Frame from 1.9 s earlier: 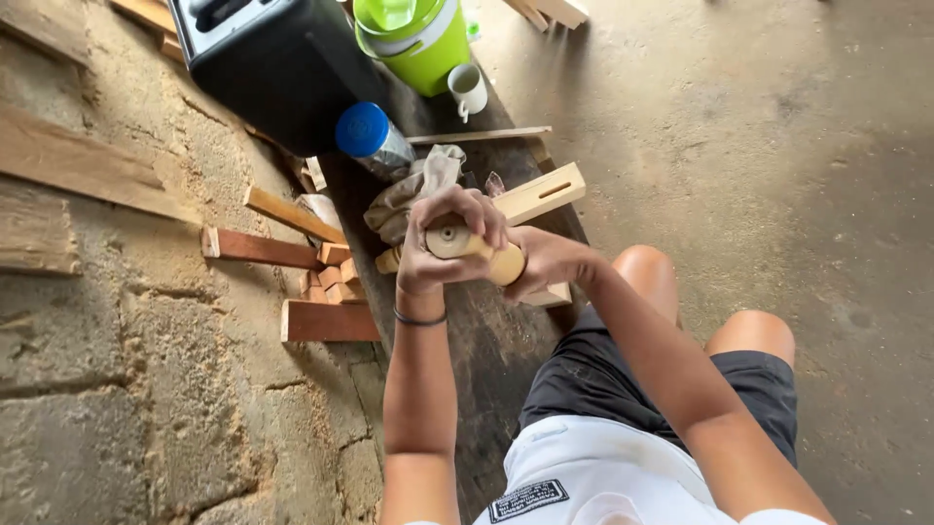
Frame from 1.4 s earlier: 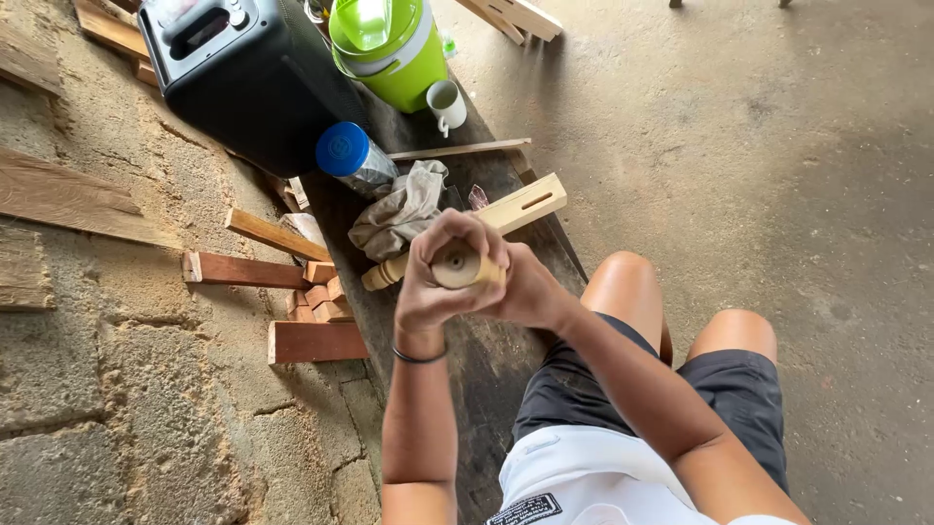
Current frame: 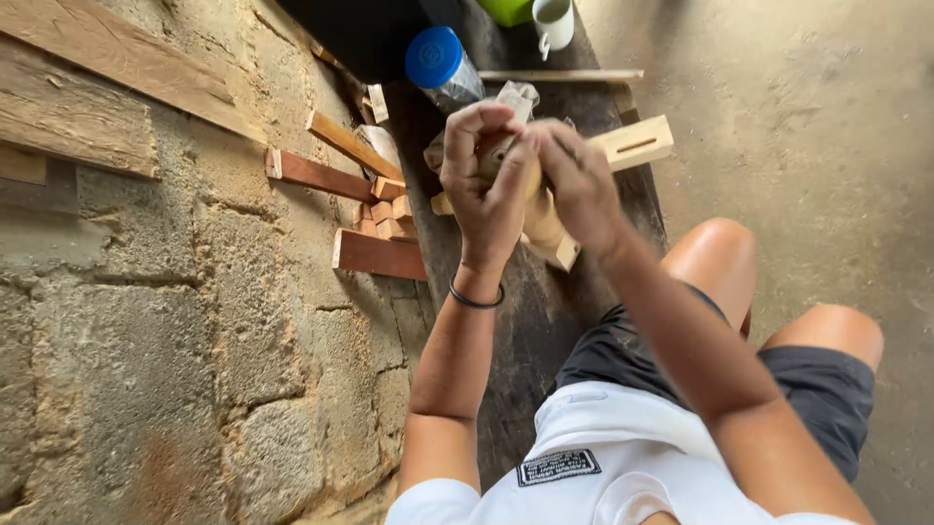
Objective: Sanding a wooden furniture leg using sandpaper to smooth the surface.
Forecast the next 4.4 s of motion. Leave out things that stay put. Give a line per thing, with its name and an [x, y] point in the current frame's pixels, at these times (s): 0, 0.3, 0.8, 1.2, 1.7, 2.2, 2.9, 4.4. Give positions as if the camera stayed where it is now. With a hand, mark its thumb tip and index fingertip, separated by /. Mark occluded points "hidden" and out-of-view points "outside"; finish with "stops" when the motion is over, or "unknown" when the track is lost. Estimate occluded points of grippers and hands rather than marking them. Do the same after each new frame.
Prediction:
turned wooden furniture leg: [534, 204] [528, 204] [513, 191] [502, 184] [512, 207] [529, 184] [521, 183] [542, 169]
folded dark sandpaper: [562, 157] [544, 205] [528, 181] [510, 198] [530, 185] [608, 200] [573, 196] [592, 205]
left hand: [529, 132]/[509, 119] [542, 129]/[496, 113] [488, 113]/[451, 120] [476, 108]/[439, 122] [489, 142]/[458, 144] [488, 157]/[461, 139] [469, 163]/[442, 147] [502, 126]/[485, 110]
right hand: [535, 135]/[512, 152] [549, 216]/[546, 178] [536, 208]/[527, 173] [518, 228]/[514, 190] [532, 188]/[515, 188] [622, 201]/[627, 194] [564, 191]/[575, 200] [576, 200]/[585, 202]

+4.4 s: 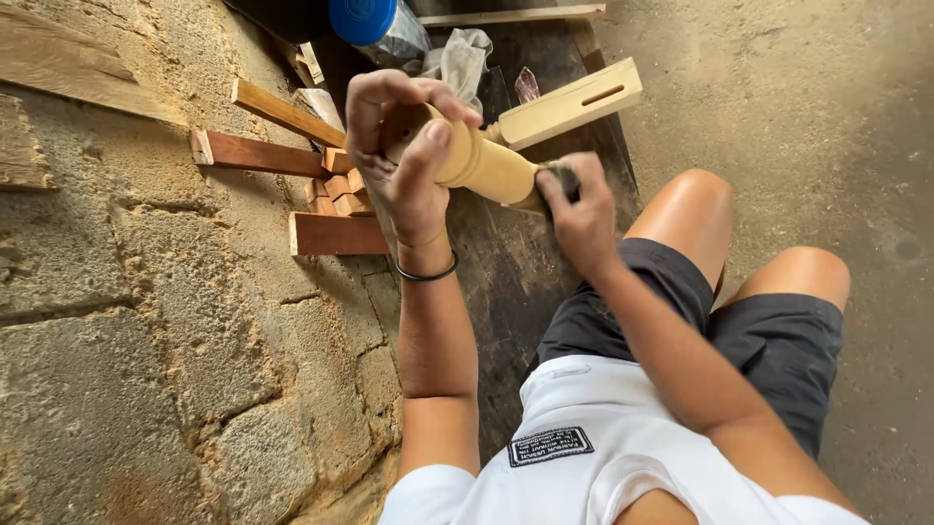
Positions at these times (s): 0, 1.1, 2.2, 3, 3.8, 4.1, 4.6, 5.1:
turned wooden furniture leg: [499, 171] [491, 181] [516, 196] [490, 182] [456, 162] [456, 159] [459, 171] [503, 174]
folded dark sandpaper: [560, 181] [565, 203] [569, 195] [542, 150] [547, 177] [537, 168] [538, 196] [564, 163]
left hand: [443, 121]/[420, 100] [420, 153]/[402, 119] [505, 146]/[460, 114] [452, 198]/[464, 147] [385, 161]/[390, 115] [382, 161]/[392, 116] [405, 127]/[374, 93] [474, 174]/[461, 130]
right hand: [542, 177]/[553, 178] [545, 202]/[557, 202] [550, 187]/[557, 193] [522, 153]/[522, 147] [530, 170]/[533, 160] [518, 160]/[518, 153] [521, 189]/[516, 167] [541, 160]/[544, 162]

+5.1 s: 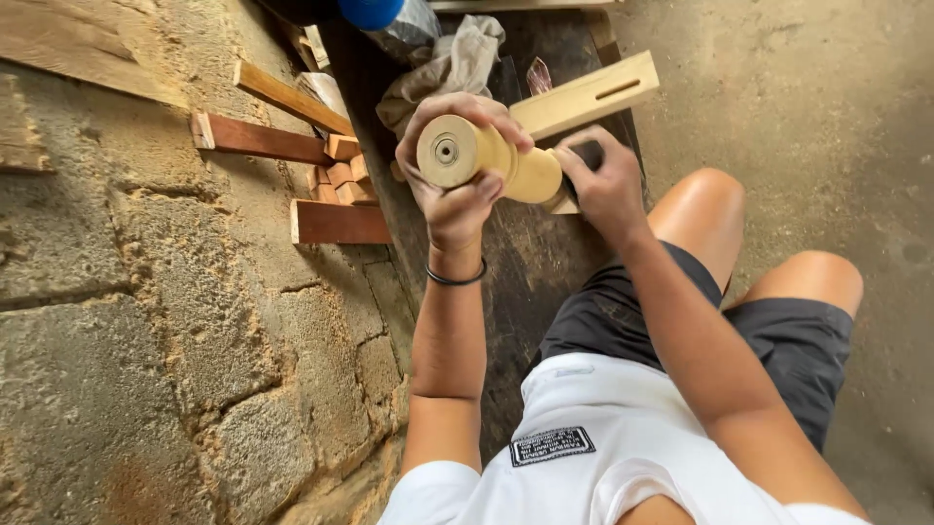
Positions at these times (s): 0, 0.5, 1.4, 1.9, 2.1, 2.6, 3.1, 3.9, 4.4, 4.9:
turned wooden furniture leg: [528, 174] [533, 188] [531, 178] [535, 185] [545, 193] [519, 181] [544, 175] [580, 182] [543, 177] [592, 175]
folded dark sandpaper: [582, 157] [572, 155] [567, 188] [575, 182] [558, 139] [549, 130] [546, 119] [577, 125] [562, 127] [584, 119]
left hand: [498, 173]/[484, 124] [487, 225]/[491, 161] [468, 151]/[433, 119] [496, 172]/[457, 126] [514, 198]/[484, 140] [470, 242]/[459, 182] [485, 243]/[486, 181] [526, 182]/[516, 124] [478, 163]/[462, 120] [549, 151]/[510, 96]
right hand: [558, 153]/[562, 156] [544, 155]/[548, 155] [547, 172]/[550, 172] [554, 164]/[553, 156] [533, 153]/[540, 152] [522, 141]/[530, 136] [526, 137]/[532, 131] [553, 138]/[558, 129] [542, 137]/[549, 139] [562, 124]/[572, 123]

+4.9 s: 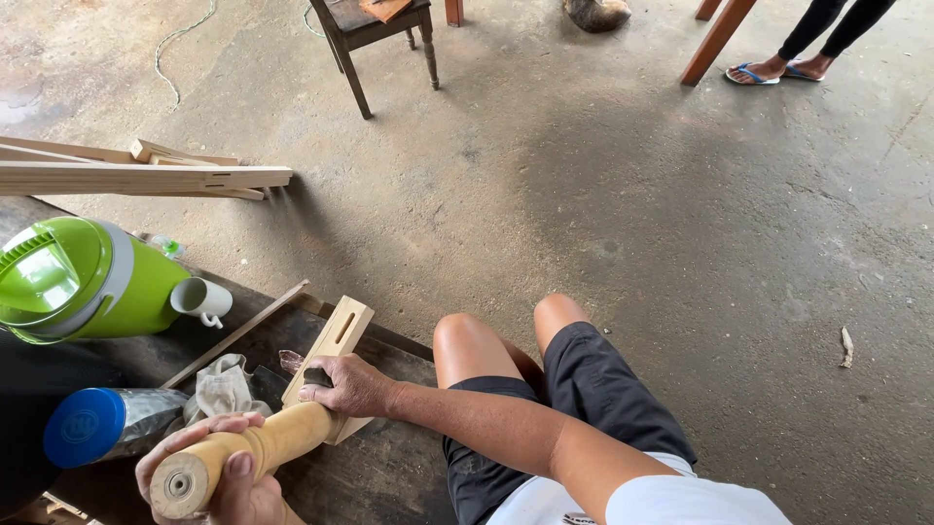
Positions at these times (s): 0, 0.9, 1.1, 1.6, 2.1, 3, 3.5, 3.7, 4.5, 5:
turned wooden furniture leg: [292, 430] [291, 415] [294, 411] [298, 405] [302, 398] [259, 387] [270, 405] [324, 408] [449, 509] [458, 503]
folded dark sandpaper: [317, 378] [310, 374] [314, 371] [320, 365] [322, 362] [302, 377] [315, 351] [391, 247] [377, 331] [404, 405]
left hand: [237, 450]/[191, 440] [230, 448]/[193, 423] [231, 445]/[193, 420] [244, 424]/[201, 410] [249, 416]/[206, 399] [200, 428]/[156, 425] [258, 369]/[206, 411] [322, 371]/[291, 413] [438, 470]/outside [440, 460]/outside
right hand: [303, 394]/[312, 386] [294, 389]/[297, 376] [304, 388]/[310, 383] [304, 382]/[313, 374] [306, 380]/[310, 370] [292, 393]/[293, 394] [313, 364]/[318, 359] [374, 263]/[387, 255] [366, 353]/[370, 338] [385, 454]/[371, 459]

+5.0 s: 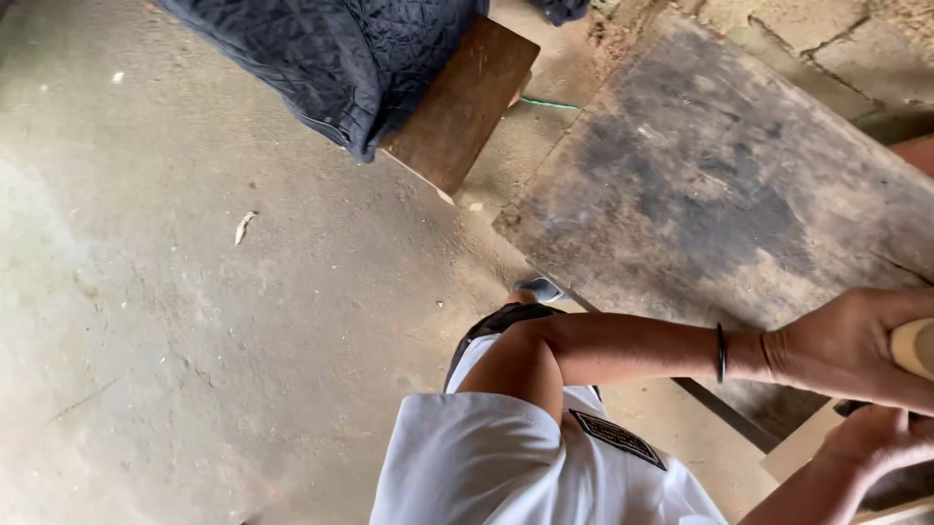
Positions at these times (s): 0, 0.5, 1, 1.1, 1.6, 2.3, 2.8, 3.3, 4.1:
turned wooden furniture leg: [914, 347] [767, 329] [922, 228] [902, 181] outside outside outside outside [761, 29]
folded dark sandpaper: [854, 408] [869, 415] [828, 376] [805, 345] [715, 280] [791, 201] [714, 230] [679, 254] [607, 204]
left hand: outside outside outside [933, 247]/outside outside outside outside outside [859, 65]/outside
right hand: [901, 368]/[930, 372] [868, 384]/[865, 394] [837, 353]/[827, 371] [816, 323]/[807, 333] [740, 258]/[719, 273] [834, 194]/[805, 195] [740, 226]/[725, 231] [709, 267]/[699, 262] [627, 208]/[625, 211]

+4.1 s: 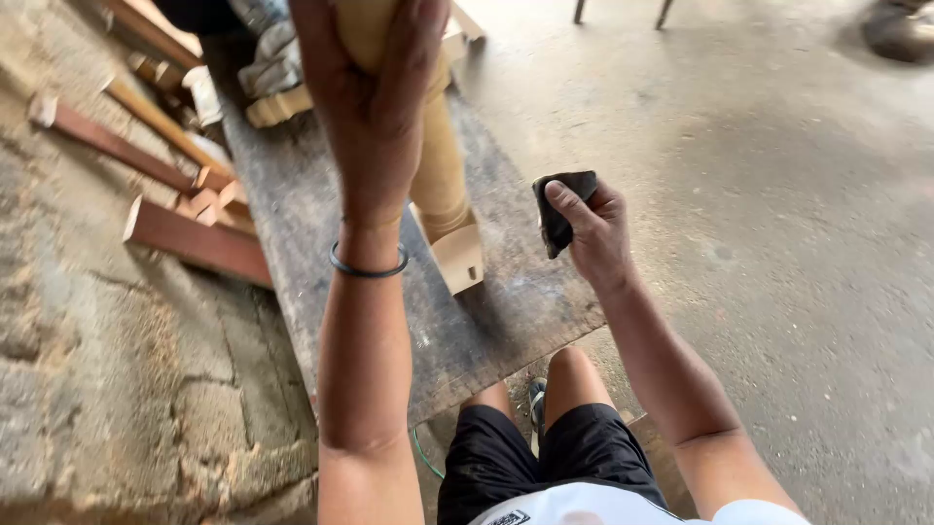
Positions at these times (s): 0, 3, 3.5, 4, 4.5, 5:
turned wooden furniture leg: [438, 168] hidden [417, 274] [386, 263] [395, 340] [415, 347]
folded dark sandpaper: [563, 206] [485, 214] [484, 230] [492, 244] [533, 293] [537, 290]
right hand: [550, 186]/[547, 193] [452, 187]/[472, 183] [453, 204]/[471, 198] [464, 220]/[475, 217] [520, 278]/[517, 270] [523, 275]/[520, 269]

